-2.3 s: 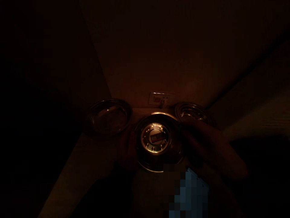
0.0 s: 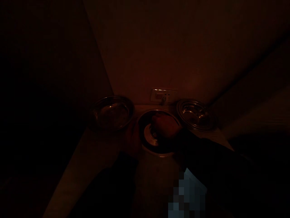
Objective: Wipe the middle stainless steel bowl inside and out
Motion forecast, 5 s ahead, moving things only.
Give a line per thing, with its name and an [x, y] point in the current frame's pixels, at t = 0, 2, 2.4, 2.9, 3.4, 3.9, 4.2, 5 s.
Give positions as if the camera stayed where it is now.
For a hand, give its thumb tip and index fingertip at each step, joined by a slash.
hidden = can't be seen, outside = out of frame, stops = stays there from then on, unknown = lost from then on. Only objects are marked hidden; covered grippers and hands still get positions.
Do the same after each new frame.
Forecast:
dark wiping cloth: [155, 129] [162, 97] [167, 91] [169, 98] [171, 90] [178, 92] [171, 110] [170, 114]
left hand: [136, 122]/[139, 118] [151, 98]/[148, 87] [161, 91]/[156, 85] [155, 84]/[149, 80] [167, 92]/[162, 84] [146, 101]/[141, 98] [140, 122]/[138, 121] [137, 127]/[138, 127]
right hand: [154, 122]/[153, 122] [167, 103]/[165, 83] [176, 90]/[171, 85] [177, 98]/[168, 91] unknown

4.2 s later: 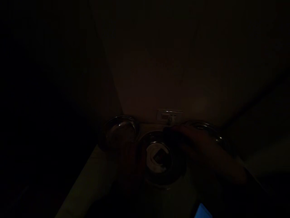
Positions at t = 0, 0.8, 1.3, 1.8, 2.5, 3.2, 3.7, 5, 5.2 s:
stainless steel bowl with label: [162, 159] [164, 160] [165, 158] [167, 157] [168, 158] [169, 161] [170, 164] [168, 156] [168, 155]
dark wiping cloth: [175, 137] [175, 138] [180, 138] [178, 138] [163, 150] [156, 157] [156, 169] [166, 148] [157, 171]
left hand: [144, 146]/[143, 143] [142, 150]/[144, 148] [142, 144]/[144, 143] [142, 145]/[148, 147] [143, 147]/[149, 145] unknown
right hand: [181, 141]/[169, 128] [178, 142]/[172, 133] [183, 140]/[178, 129] [181, 141]/[174, 129] [165, 152]/[159, 143] [159, 157]/[152, 155] [158, 168]/[150, 167] [180, 168]/[167, 156] [177, 196]/[163, 180]

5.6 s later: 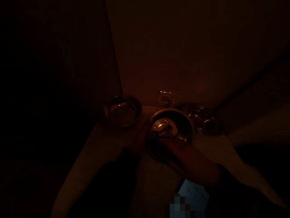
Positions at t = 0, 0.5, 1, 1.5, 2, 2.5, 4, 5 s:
left hand: [151, 120]/[158, 119] [145, 119]/[153, 120] unknown
right hand: [166, 157]/[158, 142] [172, 163]/[161, 147] [172, 163]/[161, 154] [156, 158]/[150, 153] [161, 159]/[155, 154] [162, 161]/[157, 157] [161, 161]/[155, 155] [161, 156]/[155, 150]

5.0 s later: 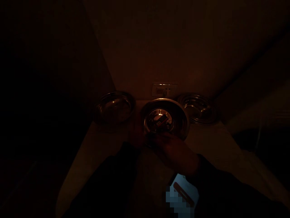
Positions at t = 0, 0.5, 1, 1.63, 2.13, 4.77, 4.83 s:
dark wiping cloth: [153, 140] [155, 136] [160, 139] [154, 136] [157, 139] [160, 137] [160, 137]
right hand: [156, 147]/[151, 142] [157, 142]/[153, 140] [159, 147]/[156, 142] [156, 144]/[150, 135] [164, 149]/[157, 140] [161, 143]/[159, 141] [162, 144]/[159, 142]

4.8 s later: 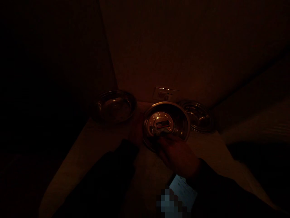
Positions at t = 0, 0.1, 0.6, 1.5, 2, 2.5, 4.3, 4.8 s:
dark wiping cloth: [158, 141] [158, 141] [154, 142] [149, 139] [162, 137] [157, 139] [155, 138] [158, 141]
left hand: [144, 115]/[148, 116] [144, 114]/[150, 117] [142, 111]/[150, 117] [141, 114]/[147, 115] [140, 110]/[147, 112] [144, 113]/[153, 113] unknown
right hand: [159, 148]/[156, 145] [160, 148]/[157, 146] [156, 146]/[153, 143] [150, 149]/[143, 141] [162, 151]/[155, 144] [157, 149]/[154, 140] [156, 147]/[154, 147] [157, 148]/[155, 147]

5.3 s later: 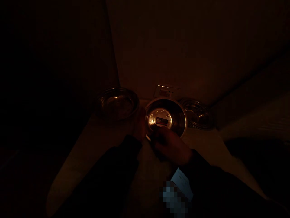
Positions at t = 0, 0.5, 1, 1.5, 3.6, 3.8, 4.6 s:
stainless steel bowl with label: [165, 122] [164, 121] [165, 121] [166, 121] hidden [167, 124] [167, 127]
dark wiping cloth: [157, 139] [153, 136] [153, 135] [152, 135] [156, 140] [158, 142] [162, 138]
right hand: [157, 141]/[157, 140] [155, 143]/[152, 142] [153, 143]/[149, 139] [153, 145]/[148, 138] [158, 142]/[151, 140] [158, 143]/[152, 141] [163, 146]/[155, 145]

